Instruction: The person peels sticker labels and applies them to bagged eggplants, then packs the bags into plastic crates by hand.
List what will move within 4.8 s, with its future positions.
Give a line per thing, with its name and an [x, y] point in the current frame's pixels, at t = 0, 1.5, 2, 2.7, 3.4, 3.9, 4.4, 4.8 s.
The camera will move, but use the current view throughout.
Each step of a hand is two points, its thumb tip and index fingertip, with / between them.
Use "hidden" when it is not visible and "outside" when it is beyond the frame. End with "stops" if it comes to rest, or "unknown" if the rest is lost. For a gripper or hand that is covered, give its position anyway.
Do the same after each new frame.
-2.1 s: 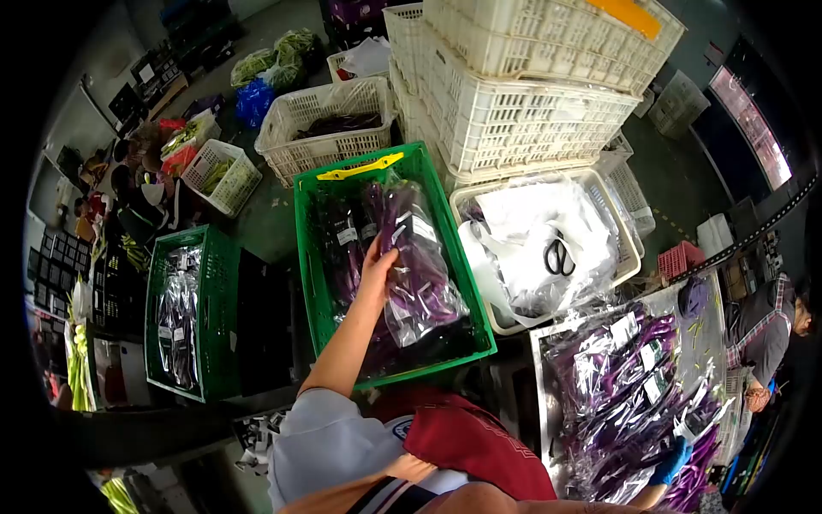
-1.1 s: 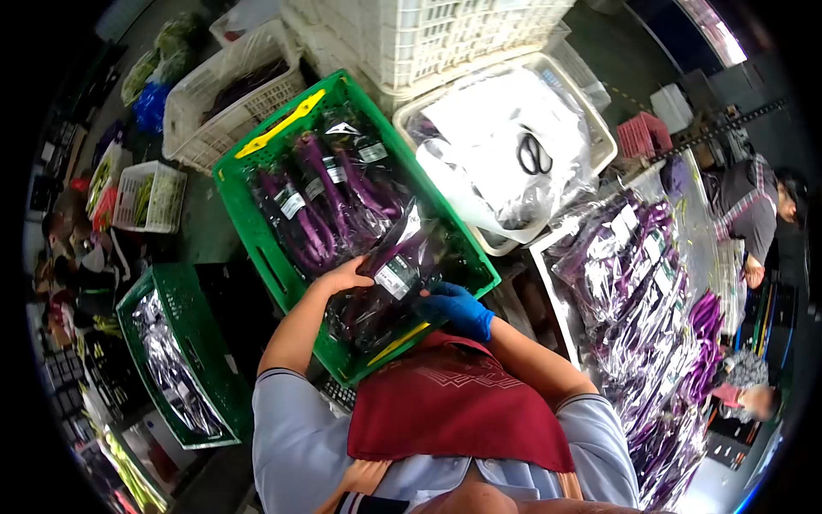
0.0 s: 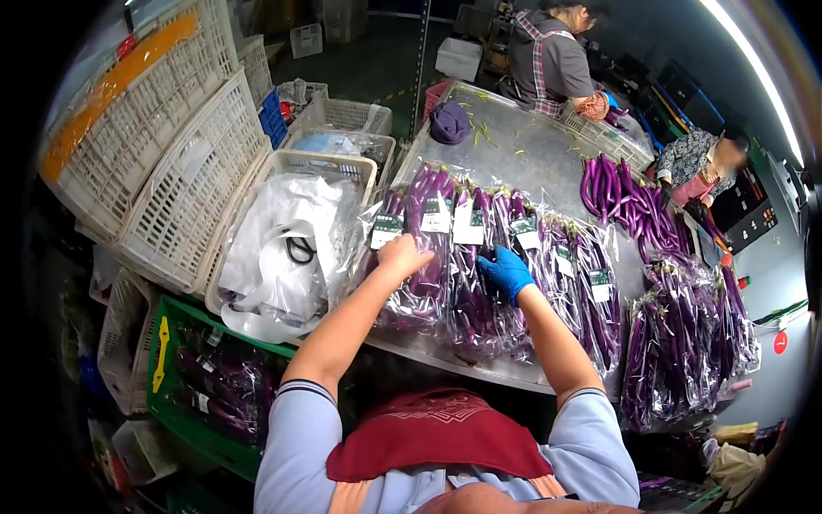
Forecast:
bag of eggplants: [421, 244] [310, 422] [303, 427] stops
bag of eggplants: [482, 267] [463, 238] [238, 348] [213, 411] stops
bag of eggplants: [383, 251] [383, 251] [383, 251] [383, 251] [383, 251] [388, 260] [386, 265] [249, 344]
bag of eggplants: hidden hidden hidden hidden [422, 258] [429, 254] [432, 254] [366, 236]
left hand: [433, 255]/[408, 249] [296, 453]/[289, 446] [214, 409]/[234, 381] [213, 416]/[196, 412] [368, 255]/[353, 239] [392, 265]/[370, 251] [404, 258]/[392, 237] [239, 364]/[220, 339]
right hand: [477, 260]/[492, 259] [504, 224]/[493, 214] [249, 350]/[243, 317] [261, 389]/[257, 384] [459, 258]/[461, 257] [435, 231]/[458, 223] [436, 239]/[440, 242] [396, 226]/[396, 201]

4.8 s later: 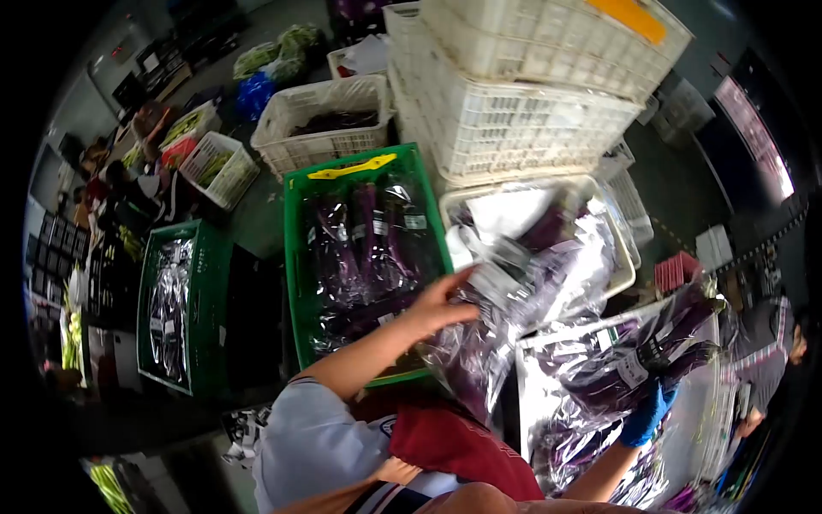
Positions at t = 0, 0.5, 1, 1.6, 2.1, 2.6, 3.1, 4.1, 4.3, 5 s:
bag of eggplants: [495, 306] [351, 227] [319, 239] [330, 250] stops
bag of eggplants: [640, 360] [413, 229] [366, 234] stops
bag of eggplants: hidden hidden hidden hidden hidden [642, 465] [642, 467] [678, 394] [608, 321] [412, 279]
bag of eggplants: hidden hidden hidden hidden hidden outside outside outside outside [680, 485]
left hand: [476, 311]/[475, 268] [343, 237]/[333, 221] [328, 239]/[312, 225] [329, 262]/[309, 255] [356, 258]/[356, 243] [552, 316]/[556, 310] [623, 463]/[628, 439] [635, 406]/[648, 389] [549, 343]/[567, 317] [371, 295]/[389, 277]
right hand: [655, 377]/[668, 362] [429, 220]/[430, 209] [394, 248]/[398, 222] [390, 237]/[389, 214] [364, 276]/[363, 266] [603, 440]/[620, 428] [622, 480]/[633, 468] [623, 508]/[628, 510] [625, 510]/[628, 513] [691, 508]/[698, 496]

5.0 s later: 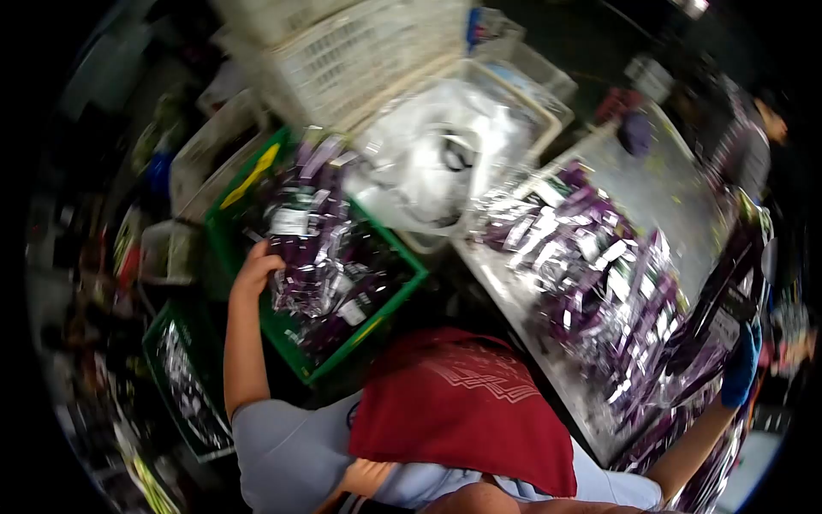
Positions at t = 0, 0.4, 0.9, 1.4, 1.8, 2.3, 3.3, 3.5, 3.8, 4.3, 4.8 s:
bag of eggplants: [306, 231] [318, 273] [322, 278] stops
bag of eggplants: [719, 308] [500, 181] [339, 317] [347, 303] [344, 312] stops
bag of eggplants: hidden hidden hidden hidden hidden [661, 340] [672, 351] [660, 348] [679, 345] [458, 203] [249, 248]
bag of eggplants: hidden hidden hidden hidden hidden [678, 372] [673, 379] [689, 386] [696, 388] [625, 245] [276, 210]
left hand: [281, 264]/[290, 241] [287, 292]/[301, 281] [295, 290]/[305, 277] [334, 333]/[337, 306] [302, 338]/[307, 316] [369, 289]/[371, 281] [659, 337]/[642, 313] [650, 327]/[637, 318] [678, 312]/[674, 311] [434, 201]/[433, 203] [227, 253]/[228, 253]
right hand: [747, 332]/[747, 315] [563, 202]/[549, 189] [354, 310]/[351, 306] [351, 310]/[346, 309] [367, 307]/[359, 292] [532, 309]/[538, 287] [676, 385]/[677, 380] [689, 400]/[691, 393] [698, 401]/[701, 391] [650, 296]/[657, 269] [277, 198]/[280, 192]

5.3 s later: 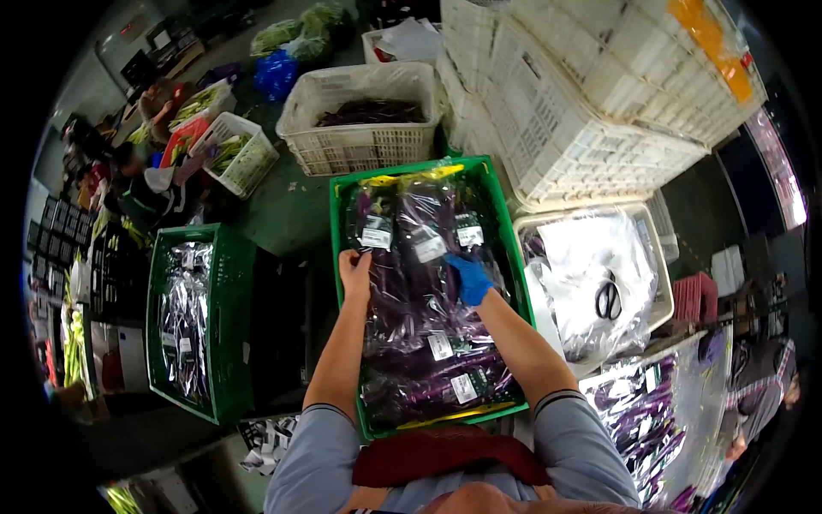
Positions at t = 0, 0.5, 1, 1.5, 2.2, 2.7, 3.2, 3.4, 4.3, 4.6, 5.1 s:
bag of eggplants: [635, 378] [635, 378] [631, 380] [648, 406] [470, 255] [478, 252] stops
left hand: [369, 257]/[361, 256] [381, 267]/[371, 252] [383, 280]/[379, 263] [410, 267]/[405, 246] [433, 253]/[435, 236] [468, 238]/[470, 213] [405, 340]/[410, 313] [409, 352]/[408, 328] [374, 394]/[377, 392] [375, 393]/[380, 388] [365, 381]/[364, 374]
right hand: [448, 258]/[447, 254] [534, 337]/[542, 317] [635, 390]/[634, 396] [660, 422]/[669, 408] [481, 269]/[493, 246] [477, 281]/[478, 260] [490, 317]/[489, 299] [531, 360]/[532, 342] [499, 390]/[498, 380] [499, 386]/[496, 378] [497, 406]/[515, 397]

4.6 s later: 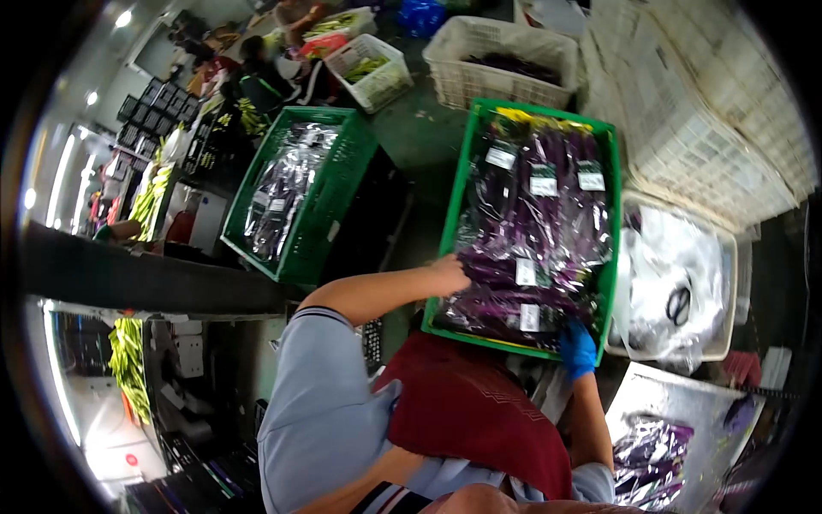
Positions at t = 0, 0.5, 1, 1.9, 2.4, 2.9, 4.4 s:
green plastic crate with yellow latches: [529, 231] [529, 229] [532, 223] [505, 186] [408, 151] [388, 120] [398, 116]
left hand: [453, 290]/[459, 287] [451, 269]/[454, 262] [507, 114]/[506, 113] [503, 86]/[494, 89] [295, 113]/[296, 125] [249, 183]/[259, 205] [324, 196]/[326, 213]
right hand: [565, 330]/[565, 322] [557, 347]/[576, 344] [520, 340]/[523, 341] [546, 348]/[540, 354] [634, 173]/[635, 181] outside [442, 9]/[436, 10]

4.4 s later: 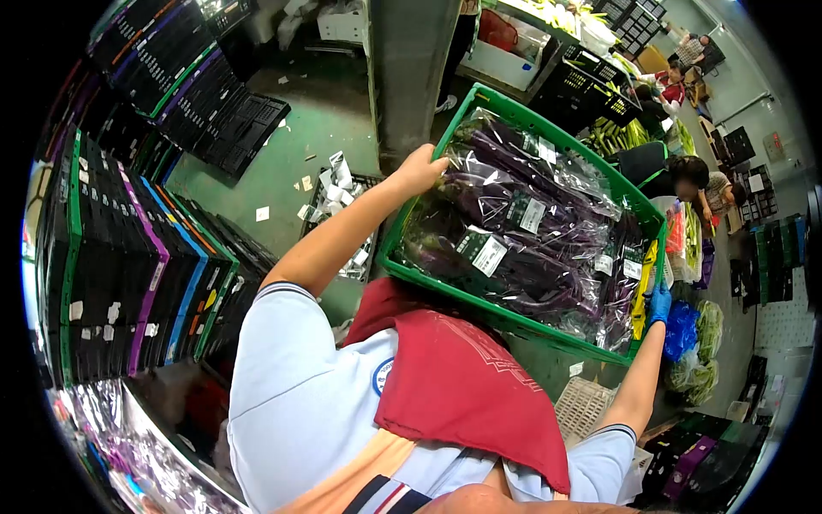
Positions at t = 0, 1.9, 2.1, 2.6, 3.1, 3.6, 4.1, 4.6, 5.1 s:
green plastic crate with yellow latches: [533, 229] hidden hidden hidden hidden [542, 141] stops
black folding crate: hidden [88, 166] [88, 166] [112, 163] [107, 168] [114, 311] [380, 362] [423, 360] [420, 383]
left hand: [447, 161]/[436, 163] [323, 413]/[331, 421] [259, 399]/[268, 403] [180, 293]/[179, 299] [153, 276]/[153, 280] [201, 306]/[211, 353] [493, 293]/[507, 291] [498, 328]/[509, 334] [418, 361]/[426, 362]
right hand: [657, 282]/[658, 276] [123, 253]/[115, 260] [92, 147]/[91, 153] [108, 123]/[90, 151] [78, 135]/[66, 151] [69, 309]/[63, 337] [373, 351]/[377, 388] [422, 352]/[422, 381] [398, 440]/[411, 450]

